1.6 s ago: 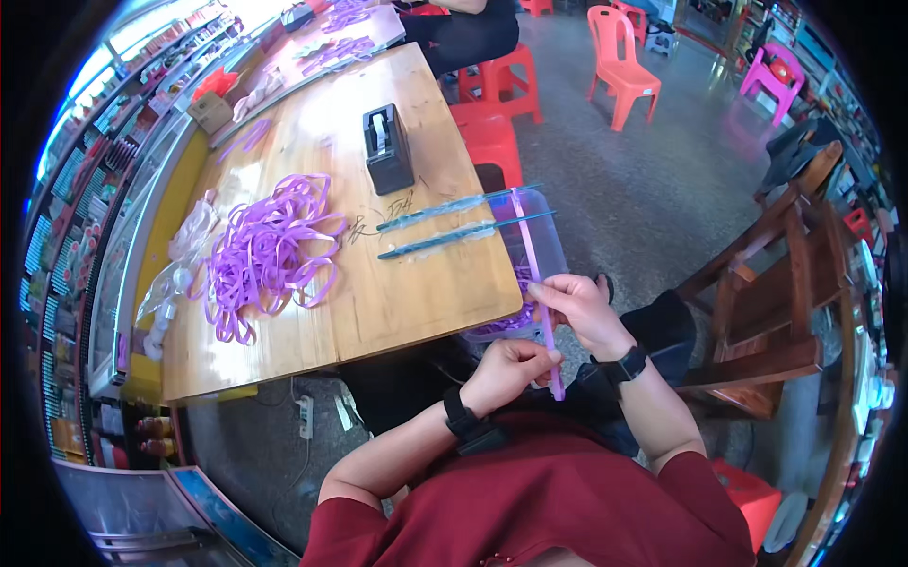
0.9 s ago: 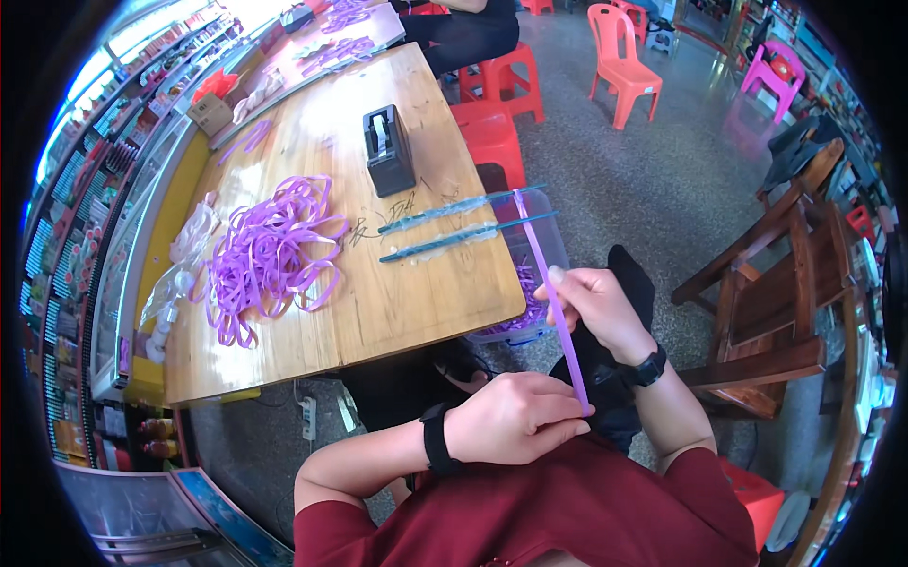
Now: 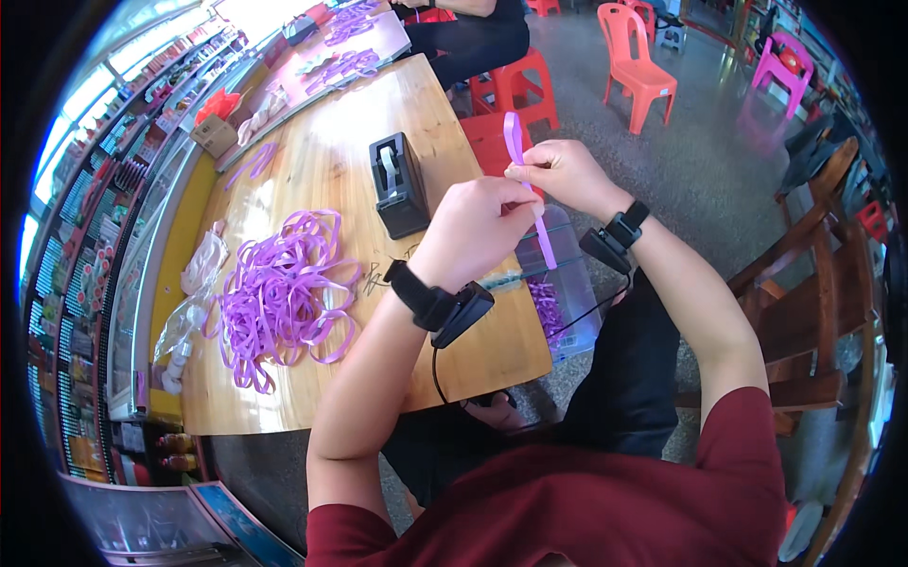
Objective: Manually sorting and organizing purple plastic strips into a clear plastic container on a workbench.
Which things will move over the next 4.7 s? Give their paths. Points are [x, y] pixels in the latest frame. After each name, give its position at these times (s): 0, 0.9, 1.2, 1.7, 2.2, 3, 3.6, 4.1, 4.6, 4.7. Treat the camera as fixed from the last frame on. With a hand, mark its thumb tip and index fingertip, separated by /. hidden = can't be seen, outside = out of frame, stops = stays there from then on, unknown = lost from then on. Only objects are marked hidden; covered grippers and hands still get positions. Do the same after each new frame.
purple plastic strip: [529, 191] [543, 251] [544, 266] [554, 289] [562, 286] [587, 277] [563, 247] [540, 223] [548, 247] [548, 246]
left hand: [536, 213]/[532, 207] [538, 229]/[530, 228] [538, 229]/[529, 226] unknown
right hand: [514, 172]/[520, 172] [540, 273]/[532, 259] [541, 305]/[537, 302] [565, 349]/[556, 354] [580, 343]/[566, 352] [608, 274]/[597, 304] [553, 252]/[552, 237] [531, 212]/[544, 217] [534, 206]/[541, 220] [549, 202]/[551, 218]

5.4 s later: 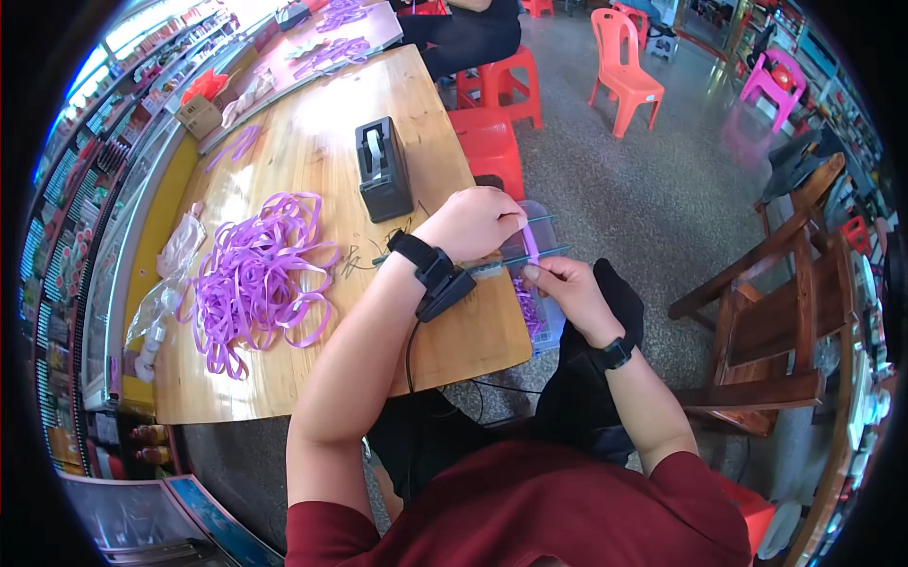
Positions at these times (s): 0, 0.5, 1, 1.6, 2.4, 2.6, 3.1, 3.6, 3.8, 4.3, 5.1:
piece of clear tape: hidden hidden hidden hidden hidden hidden hidden [379, 155] [403, 200] [458, 193] [531, 232]
left hand: [520, 222]/[520, 220] [519, 225]/[517, 221] [518, 225]/[517, 222] [517, 224]/[516, 221] [542, 258]/[546, 274] [543, 266]/[548, 277] [548, 265]/[557, 286] [554, 255]/[562, 283] [562, 236]/[566, 286] [552, 264]/[551, 278] [540, 270]/[540, 266]
right hand: [528, 273]/[524, 280] [542, 261]/[525, 270] [538, 261]/[524, 270] [534, 269]/[523, 279] [553, 227]/[542, 241] [461, 167]/[462, 179] [388, 156]/[400, 165] [381, 156]/[391, 164] [399, 195]/[406, 205] [455, 195]/[460, 200] [542, 237]/[531, 234]

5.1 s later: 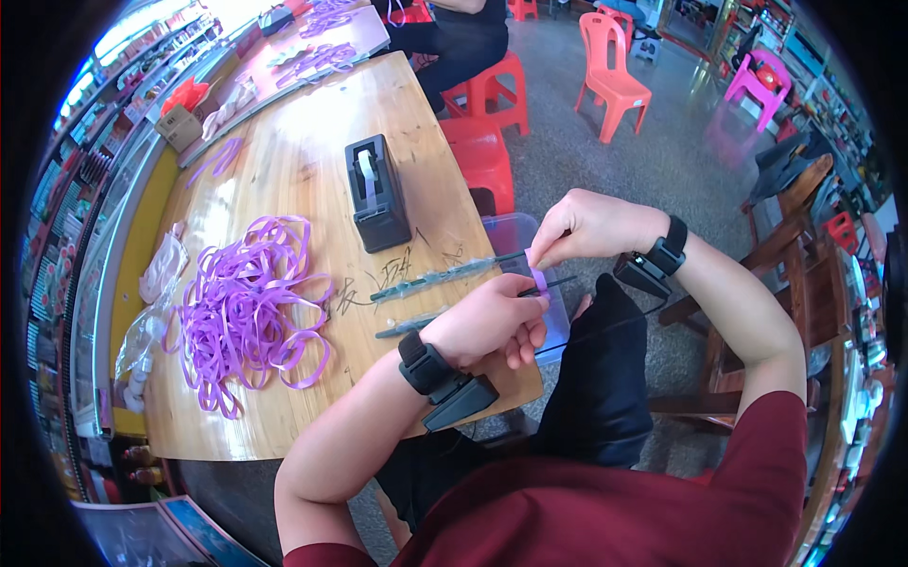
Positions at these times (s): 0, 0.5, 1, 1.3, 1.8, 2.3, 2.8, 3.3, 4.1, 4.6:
right hand: [547, 266]/[534, 262] [541, 266]/[527, 247] [550, 257]/[545, 244] [552, 271]/[539, 274] [559, 259]/[537, 265] [558, 252]/[526, 278] [545, 266]/[539, 276] [528, 271]/[512, 280] [560, 236]/[518, 270] [525, 276]/[541, 272]

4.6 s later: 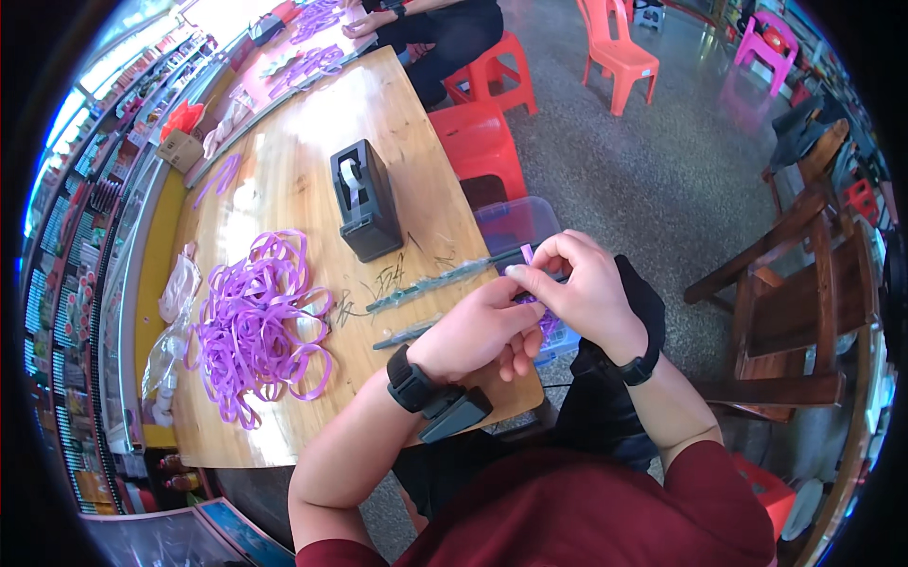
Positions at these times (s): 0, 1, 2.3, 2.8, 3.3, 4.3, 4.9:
purple plastic strip: hidden hidden hidden hidden hidden [297, 250] [647, 304]
left hand: [544, 308]/[545, 303] [541, 305]/[549, 310] outside unknown
right hand: [525, 273]/[544, 268] [530, 255]/[529, 278] [570, 292]/[559, 253] [475, 350]/[462, 327] [344, 333]/[336, 315] [163, 58]/[178, 54] [665, 245]/[655, 219]

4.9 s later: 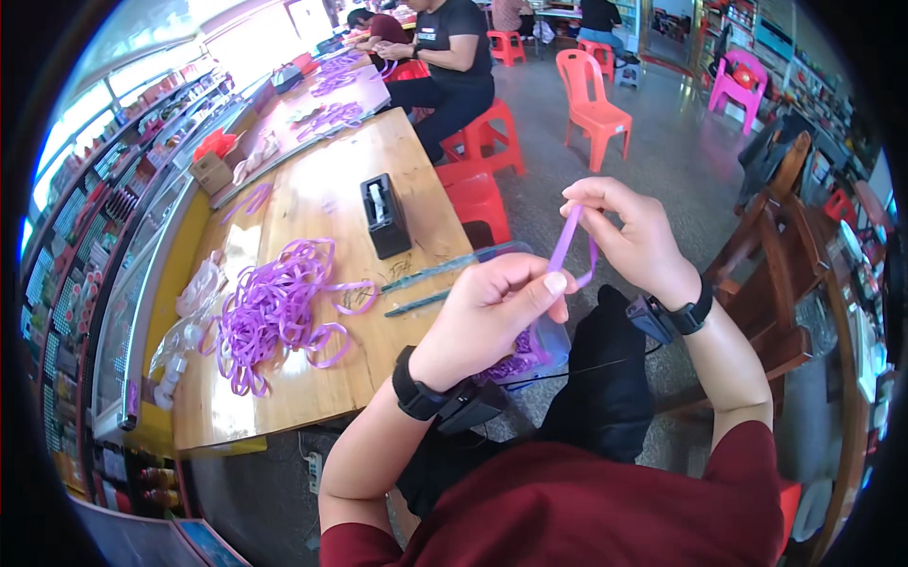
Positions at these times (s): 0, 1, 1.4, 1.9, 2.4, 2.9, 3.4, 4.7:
purple plastic strip: [570, 241] [539, 280] [548, 294] [569, 299] [556, 291] [546, 289] [543, 295] [545, 285]
left hand: [555, 279]/[568, 289] [527, 244]/[527, 185] [545, 274]/[545, 216] [573, 323]/[581, 280] [550, 311]/[546, 313] [548, 289]/[553, 299] [537, 282]/[547, 296] [535, 286]/[537, 294]
right hand: [583, 213]/[573, 197] [555, 349]/[554, 359] [557, 356]/[555, 348] [564, 282]/[553, 256] [565, 265]/[556, 254] [556, 280]/[542, 270] [551, 284]/[545, 275] [561, 282]/[553, 279]

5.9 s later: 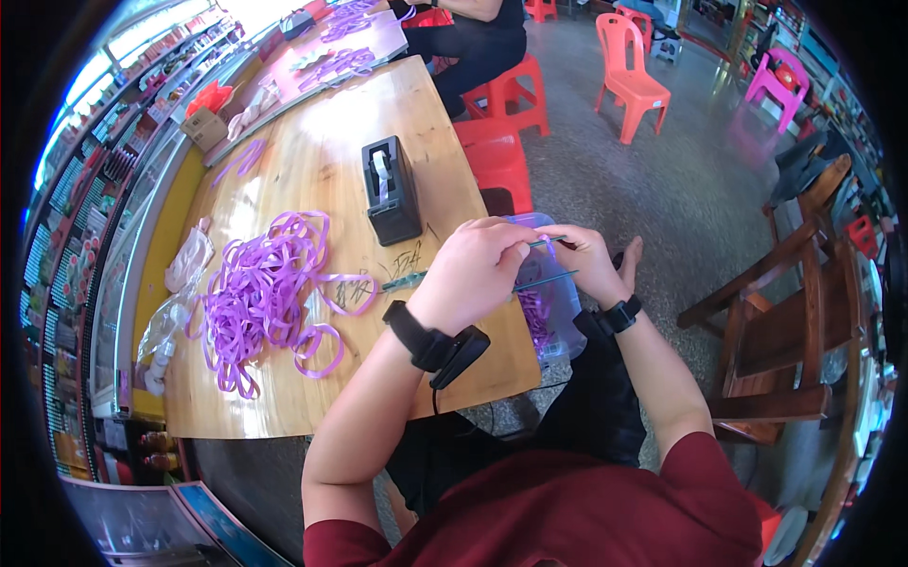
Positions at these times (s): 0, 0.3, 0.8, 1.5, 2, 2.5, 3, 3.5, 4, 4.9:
purple plastic strip: [546, 249] [542, 256] [530, 278] [540, 296] [541, 291] [546, 297] [545, 328] [544, 338] [550, 343] [541, 346]
left hand: [521, 247]/[532, 234] [521, 259]/[534, 238] [522, 262]/[534, 237] [525, 263]/[532, 238] [524, 260]/[533, 237] [521, 255]/[532, 238] [523, 260]/[534, 238] [572, 413]/[581, 399] [570, 430]/[571, 425] [563, 432]/[562, 431]
right hand: [546, 245]/[535, 232] [530, 257]/[520, 248] [525, 308]/[523, 306] [549, 378]/[542, 384] [551, 324]/[549, 330] [555, 335]/[552, 342] [556, 396]/[552, 401] [558, 441]/[554, 446] [566, 438]/[556, 443] outside

